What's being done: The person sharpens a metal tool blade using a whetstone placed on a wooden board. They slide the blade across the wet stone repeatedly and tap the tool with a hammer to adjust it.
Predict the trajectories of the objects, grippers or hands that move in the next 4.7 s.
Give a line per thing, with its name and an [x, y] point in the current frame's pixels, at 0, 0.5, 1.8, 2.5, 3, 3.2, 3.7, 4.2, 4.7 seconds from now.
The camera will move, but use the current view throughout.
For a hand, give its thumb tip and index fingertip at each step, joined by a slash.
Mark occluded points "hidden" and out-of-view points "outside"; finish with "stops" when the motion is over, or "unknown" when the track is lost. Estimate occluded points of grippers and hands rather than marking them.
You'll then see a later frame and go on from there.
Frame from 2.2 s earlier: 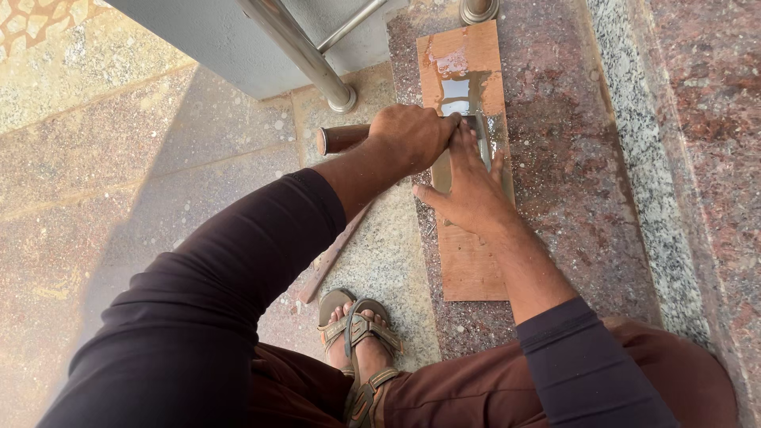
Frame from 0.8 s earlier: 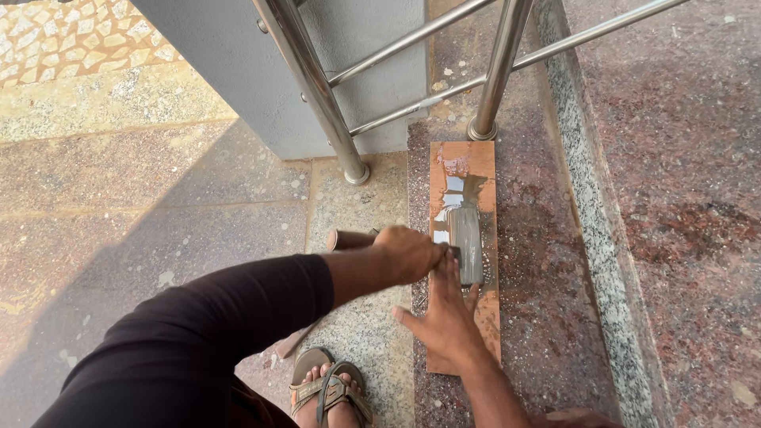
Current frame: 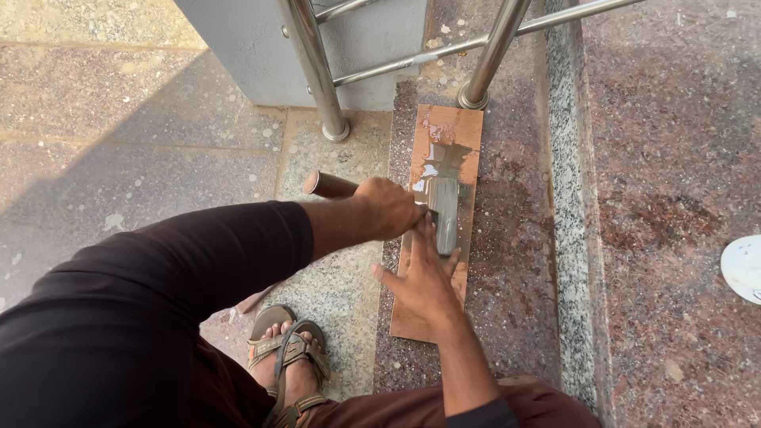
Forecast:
wide chisel with wooden handle: [375, 200] [394, 173] [392, 199] [392, 176] [388, 210] [389, 177] [394, 184] [377, 219] [380, 188]
left hand: [409, 227]/[398, 221] [424, 209]/[418, 202] [423, 221]/[416, 213] [425, 212]/[417, 205] [426, 224]/[422, 214] [427, 206]/[429, 196] [428, 206]/[429, 193] [420, 221]/[424, 209] [417, 211]/[421, 199]
right hand: [375, 265]/[424, 211] [387, 241]/[432, 192] [382, 266]/[434, 208] [386, 246]/[434, 196] [385, 266]/[437, 211] [389, 254]/[439, 201] [389, 245]/[440, 193] [375, 271]/[431, 213] [380, 255]/[429, 199]

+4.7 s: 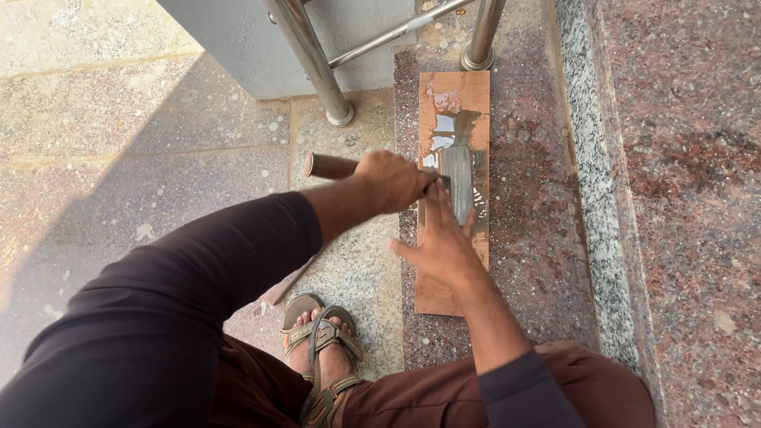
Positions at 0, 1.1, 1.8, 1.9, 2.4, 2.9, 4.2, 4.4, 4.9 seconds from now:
wide chisel with wooden handle: [380, 175] [384, 196] [394, 145] [399, 175] [382, 221] [381, 222] [382, 232] [384, 217] [377, 241]
left hand: [421, 195]/[424, 181] [416, 206]/[416, 195] [429, 145]/[429, 112] [424, 172]/[425, 139] [424, 232]/[429, 201] [427, 224]/[436, 198] [431, 223]/[436, 195] [431, 215]/[435, 187] [431, 226]/[436, 196]
right hand: [388, 244]/[433, 181] [393, 270]/[445, 199] [487, 175]/[508, 142] [503, 210]/[516, 188] [431, 271]/[452, 227] [418, 272]/[442, 209] [417, 271]/[438, 202] [419, 263]/[442, 197] [410, 276]/[437, 205]

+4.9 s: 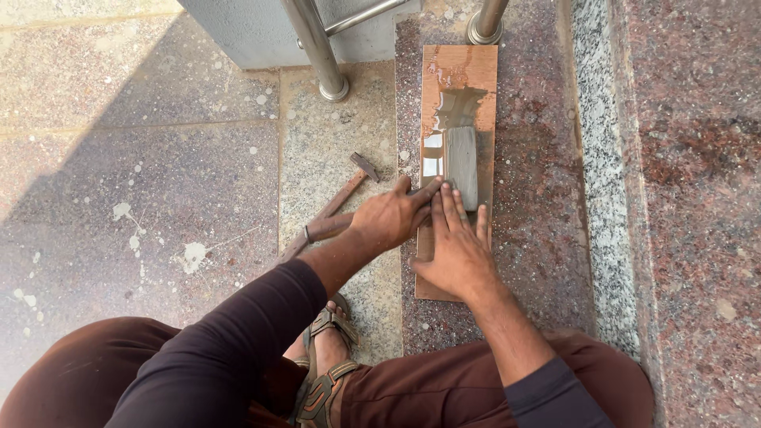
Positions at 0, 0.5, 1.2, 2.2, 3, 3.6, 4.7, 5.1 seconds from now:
wide chisel with wooden handle: [379, 214] [385, 206] [388, 182] [381, 187] [381, 203] [386, 171] [397, 210] [404, 211]
left hand: [436, 200]/[441, 168] [439, 198]/[446, 165] [434, 188]/[451, 158] [433, 190]/[446, 161] [433, 190]/[443, 160] [437, 182]/[448, 157] [433, 188]/[434, 157] [432, 181]/[430, 150]
right hand: [412, 250]/[443, 177] [414, 248]/[448, 175] [410, 241]/[454, 174] [403, 248]/[446, 176] [413, 253]/[445, 177] [418, 236]/[453, 167] [425, 251]/[443, 170] [432, 246]/[442, 165]

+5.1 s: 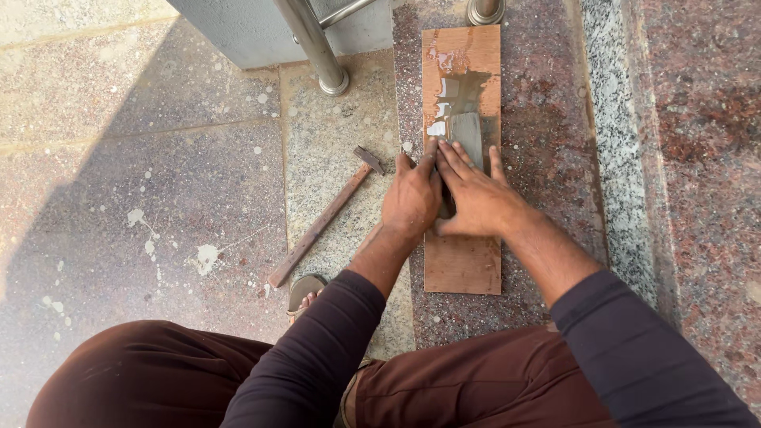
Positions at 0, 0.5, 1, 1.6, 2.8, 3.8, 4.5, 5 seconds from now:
wide chisel with wooden handle: [407, 208] [411, 183] [418, 191] [433, 189] [429, 207] [424, 208] [398, 213] [392, 191]
left hand: [434, 175]/[430, 142] [433, 155]/[428, 125] [451, 172]/[442, 137] [471, 175]/[468, 145] [470, 182]/[463, 184] [458, 181]/[451, 178] [432, 200]/[416, 161] [435, 188]/[435, 156]
right hand: [438, 242]/[443, 158] [434, 218]/[437, 140] outside outside [463, 158]/[465, 165] [456, 152]/[454, 139] [498, 116]/[486, 127] [456, 210]/[461, 161]

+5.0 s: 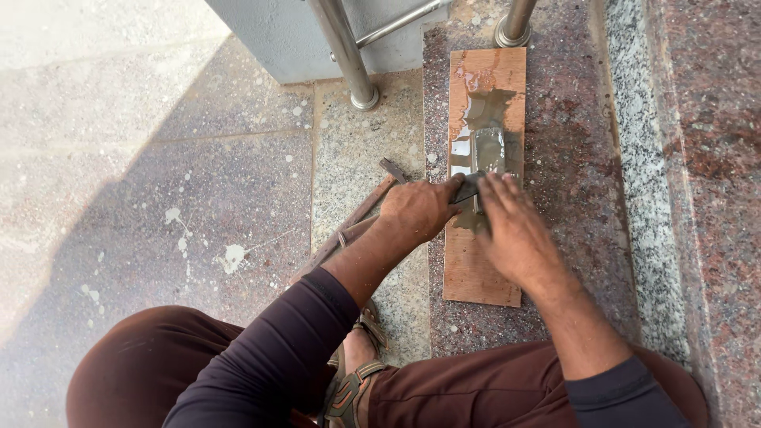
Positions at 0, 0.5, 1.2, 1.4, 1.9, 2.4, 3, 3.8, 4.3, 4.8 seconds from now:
wide chisel with wooden handle: [413, 208] [421, 176] [421, 167] [429, 157] [418, 192] [422, 169] [422, 145] [417, 158] [418, 195] [423, 174]
left hand: [456, 207]/[458, 175] [462, 181]/[472, 156] [463, 179]/[478, 160] [471, 171]/[477, 158] [466, 188]/[477, 171] [460, 178]/[468, 165] [459, 171]/[448, 166] [456, 176]/[449, 168] [457, 188]/[473, 174] [472, 186]/[484, 167]
right hand: [477, 230]/[484, 181] [449, 232]/[476, 177] [432, 230]/[478, 170] [433, 219]/[481, 160] [421, 239]/[473, 179] [422, 225]/[474, 167] [419, 214]/[465, 152] [417, 219]/[466, 158] [421, 245]/[475, 186] [429, 231]/[480, 171]

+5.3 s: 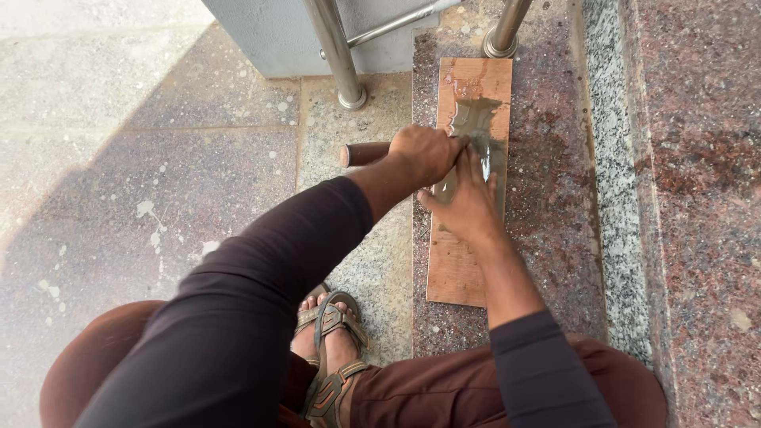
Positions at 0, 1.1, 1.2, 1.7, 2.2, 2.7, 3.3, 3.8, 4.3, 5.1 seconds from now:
wide chisel with wooden handle: [408, 151] [398, 226] [399, 230] [399, 232] [396, 228] [390, 226] [322, 200] [338, 196] [350, 200] [373, 213]
left hand: [450, 175]/[463, 153] [441, 238]/[444, 179] [441, 242]/[442, 182] [444, 243]/[447, 188] [439, 238]/[438, 184] [433, 235]/[430, 183] [372, 209]/[364, 157] [387, 209]/[382, 153] [408, 207]/[395, 152] [390, 168]/[426, 192]
right hand: [414, 211]/[463, 158] [485, 200]/[484, 199] [490, 201]/[483, 204] [488, 200]/[478, 190] [481, 203]/[482, 188] [482, 203]/[479, 202] [444, 208]/[491, 175] [451, 204]/[490, 183] [446, 213]/[495, 179] [456, 207]/[497, 177]

